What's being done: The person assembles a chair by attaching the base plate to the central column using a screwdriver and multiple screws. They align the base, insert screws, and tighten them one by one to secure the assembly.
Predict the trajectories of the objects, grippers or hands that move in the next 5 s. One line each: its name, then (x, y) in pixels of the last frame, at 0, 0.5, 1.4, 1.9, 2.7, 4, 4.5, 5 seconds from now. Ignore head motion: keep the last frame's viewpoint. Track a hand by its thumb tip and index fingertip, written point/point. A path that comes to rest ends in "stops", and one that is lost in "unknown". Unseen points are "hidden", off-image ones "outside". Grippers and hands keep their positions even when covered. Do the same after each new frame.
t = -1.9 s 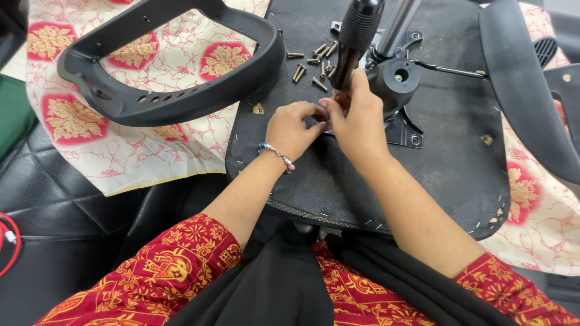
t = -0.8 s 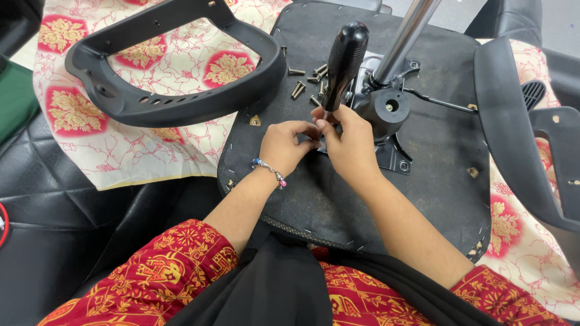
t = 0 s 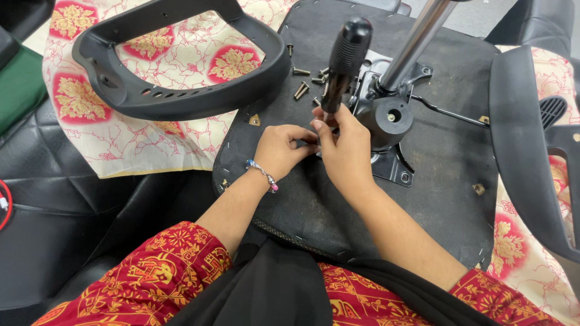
black-handled screwdriver: (340, 74) (328, 83) (333, 91) (338, 92) (343, 100) (340, 99) (342, 94) (349, 102)
right hand: (317, 123)/(320, 113) (316, 125)/(327, 120) (316, 129)/(319, 128) (312, 133)/(323, 131) (328, 118)/(316, 106) (320, 121)/(321, 119) (326, 116)/(323, 101) (318, 117)/(334, 106)

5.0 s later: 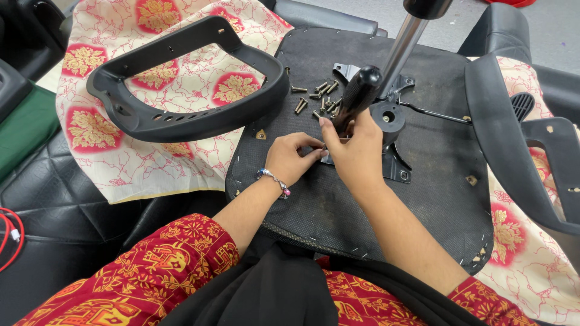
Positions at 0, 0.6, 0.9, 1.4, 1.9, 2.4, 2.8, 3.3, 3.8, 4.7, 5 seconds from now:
black-handled screwdriver: (352, 106) (348, 105) (335, 96) (334, 102) (340, 97) (333, 94) (325, 102) (331, 110) (336, 93) (334, 96) (332, 98)
right hand: (324, 121)/(338, 111) (324, 121)/(340, 108) (324, 122)/(321, 104) (313, 125)/(325, 102) (321, 119)/(336, 103) (324, 120)/(329, 107) (313, 127)/(325, 109) (317, 126)/(332, 108) (319, 117)/(328, 110) (314, 120)/(332, 113) (311, 122)/(334, 115)

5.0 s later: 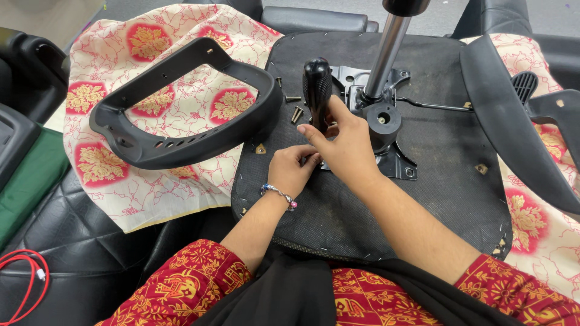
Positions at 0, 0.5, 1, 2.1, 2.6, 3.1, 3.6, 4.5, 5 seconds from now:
right hand: (300, 128)/(324, 118) (298, 129)/(319, 116) (298, 129)/(314, 106) (313, 122)/(310, 113) (306, 125)/(310, 111) (309, 127)/(310, 110) (306, 128)/(311, 111) (306, 132)/(322, 119) (317, 125)/(324, 106)

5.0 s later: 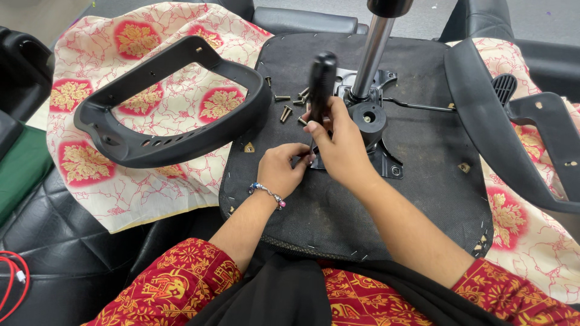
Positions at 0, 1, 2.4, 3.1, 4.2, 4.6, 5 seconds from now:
black-handled screwdriver: (319, 95) (314, 103) (319, 103) (302, 103) (315, 104) (333, 122) (362, 159)
right hand: (309, 123)/(316, 105) (306, 133)/(300, 123) (304, 131)/(304, 122) (292, 126)/(286, 113) (299, 126)/(306, 113) (307, 138)/(315, 130) (332, 163)/(339, 151)

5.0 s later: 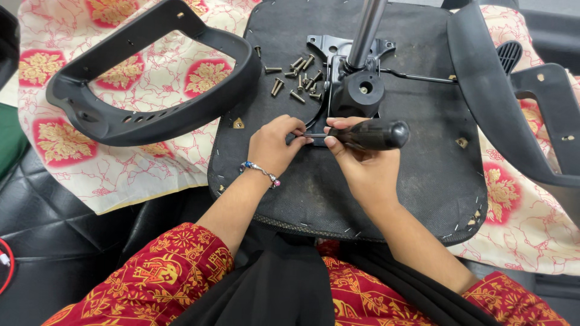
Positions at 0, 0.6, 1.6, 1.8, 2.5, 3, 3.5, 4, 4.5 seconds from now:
black-handled screwdriver: (361, 135) (380, 151) (395, 152) (406, 152) (435, 147) (446, 143) (438, 134) (441, 120) (444, 141)
metal screw: (297, 96) (297, 96) (304, 97) (306, 90) hidden hidden hidden hidden (412, 144)
left hand: (310, 139)/(301, 131) (308, 138)/(300, 132) (304, 105)/(302, 93) (307, 91)/(307, 85) (394, 160)/(401, 154) (412, 147)/(416, 140) (410, 154)/(416, 144) (410, 148)/(419, 138) (405, 142)/(417, 131)
right hand: (330, 140)/(337, 126) (367, 153)/(365, 137) (401, 153)/(390, 142) (418, 145)/(404, 144) (422, 148)/(412, 135) (424, 151)/(423, 147) (423, 148)/(450, 121) (430, 143)/(449, 117) (415, 152)/(421, 127)

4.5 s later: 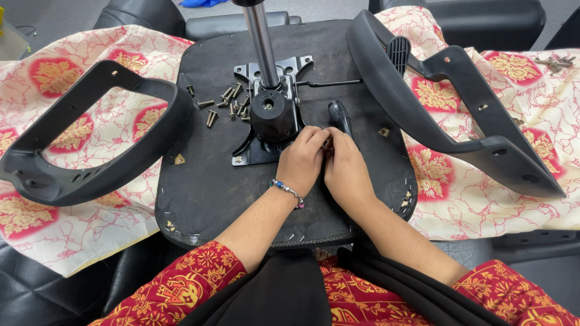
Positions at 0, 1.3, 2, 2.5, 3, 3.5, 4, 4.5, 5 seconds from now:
black-handled screwdriver: (342, 122) (342, 122) (342, 122) (342, 122) (342, 122) (342, 122) (355, 136) (353, 140) (352, 141)
metal screw: (326, 145) (322, 146) (315, 145) (309, 145) (308, 145) (312, 147) (317, 145) stops
left hand: (321, 144)/(328, 133) (322, 147)/(323, 131) (314, 147)/(312, 139) (314, 152)/(312, 138) (313, 147)/(308, 138) (314, 147)/(311, 133) (318, 149)/(319, 142) (323, 149)/(316, 145) (317, 148)/(322, 144)
right hand: (330, 151)/(328, 129) (330, 156)/(331, 130) (320, 151)/(316, 131) (315, 147)/(315, 142) (309, 148)/(310, 142) (312, 147)/(323, 148) (355, 156)/(368, 132) (353, 147)/(352, 146) (347, 147)/(338, 143)

